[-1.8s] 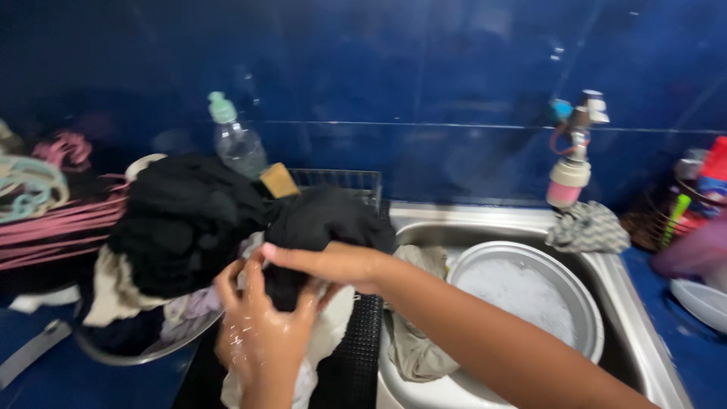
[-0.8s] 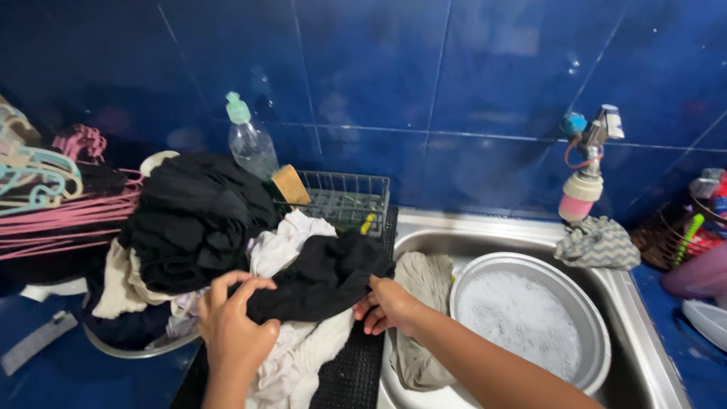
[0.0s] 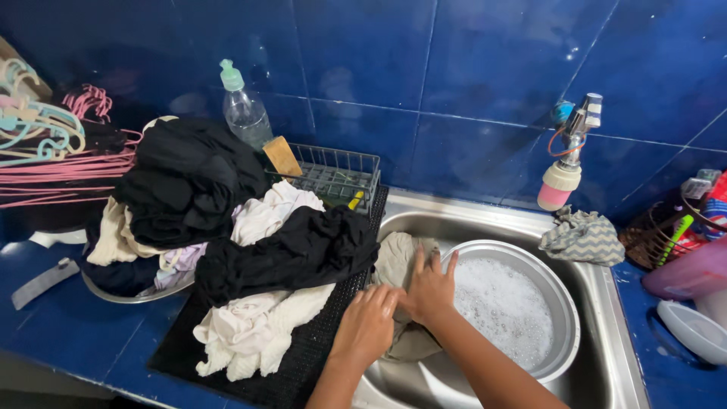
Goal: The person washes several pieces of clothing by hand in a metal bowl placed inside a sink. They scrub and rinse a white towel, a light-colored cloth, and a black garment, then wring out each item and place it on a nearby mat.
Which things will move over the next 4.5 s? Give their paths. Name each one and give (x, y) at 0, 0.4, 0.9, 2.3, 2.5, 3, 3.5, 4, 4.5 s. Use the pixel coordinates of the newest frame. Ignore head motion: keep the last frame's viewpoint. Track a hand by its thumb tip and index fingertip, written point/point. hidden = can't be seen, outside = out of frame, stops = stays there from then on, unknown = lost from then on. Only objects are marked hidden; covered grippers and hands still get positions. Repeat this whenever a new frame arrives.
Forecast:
grey-beige cloth: (402, 290) (418, 299) (534, 259) (523, 286) stops
yellow sponge: hidden hidden hidden (424, 277) (424, 277) (424, 279) (449, 233) (429, 243) (413, 230)
left hand: (385, 305)/(394, 294) (377, 295)/(377, 267) (431, 307)/(389, 254) (482, 326)/(472, 302) (485, 309)/(482, 280) (420, 297)/(426, 259) (454, 258)/(434, 212) (422, 260)/(406, 231) (401, 249)/(398, 224)
right hand: (388, 293)/(421, 247) (410, 267)/(436, 235) (561, 223)/(525, 179) (492, 329)/(521, 307) (493, 333)/(521, 297) (468, 294)/(470, 278) (461, 226)/(442, 217) (424, 207)/(421, 231) (414, 199)/(414, 226)

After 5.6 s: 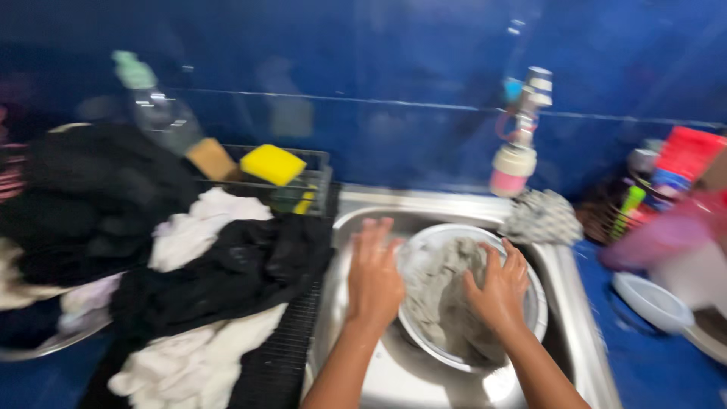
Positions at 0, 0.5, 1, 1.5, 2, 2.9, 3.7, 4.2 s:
grey-beige cloth: (449, 298) (486, 270) (494, 296) (532, 302) (520, 305) (475, 268) (598, 360) (503, 332)
left hand: (392, 266)/(394, 234) (470, 298)/(459, 264) (458, 274)/(459, 279) (490, 200)/(491, 206) (468, 251)/(465, 223) (453, 300)/(447, 272) (423, 304)/(419, 273) (427, 297)/(422, 257)
right hand: (465, 278)/(481, 248) (467, 299)/(497, 271) (513, 274)/(507, 280) (515, 297)/(522, 237) (528, 281)/(516, 241) (483, 278)/(492, 261) (539, 262)/(532, 210) (500, 312)/(508, 261)

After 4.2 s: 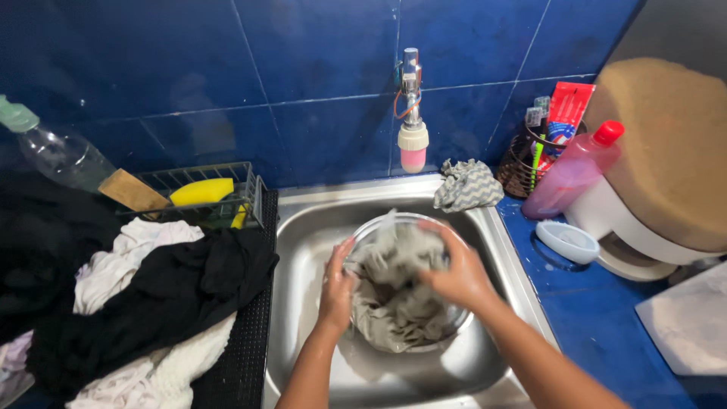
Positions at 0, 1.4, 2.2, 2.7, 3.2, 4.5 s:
grey-beige cloth: (398, 282) (409, 246) (399, 268) (408, 257) (399, 233) (425, 249)
left hand: (360, 273)/(351, 237) (381, 243)/(387, 215) (387, 327)/(405, 252) (382, 298)/(388, 271) (401, 309)/(343, 218) (464, 254)/(416, 174)
right hand: (421, 271)/(421, 223) (420, 230)/(413, 190) (412, 289)/(410, 256) (411, 282)/(409, 249) (422, 191)/(406, 163) (416, 262)/(417, 229)

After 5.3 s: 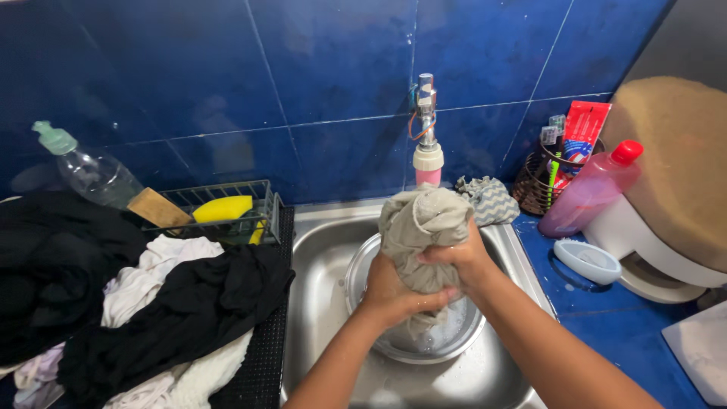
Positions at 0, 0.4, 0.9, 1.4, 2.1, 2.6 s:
grey-beige cloth: (423, 244) (406, 225) (441, 222) (408, 207) (406, 199) (429, 195)
left hand: (451, 295)/(422, 230) (433, 261)/(401, 219) (446, 252)/(428, 197) (426, 299)/(416, 269) (410, 281)/(404, 274) (412, 265)/(415, 279)
right hand: (423, 258)/(418, 209) (416, 260)/(417, 206) (413, 286)/(409, 245) (387, 266)/(382, 235) (378, 250)/(378, 223) (400, 251)/(398, 230)

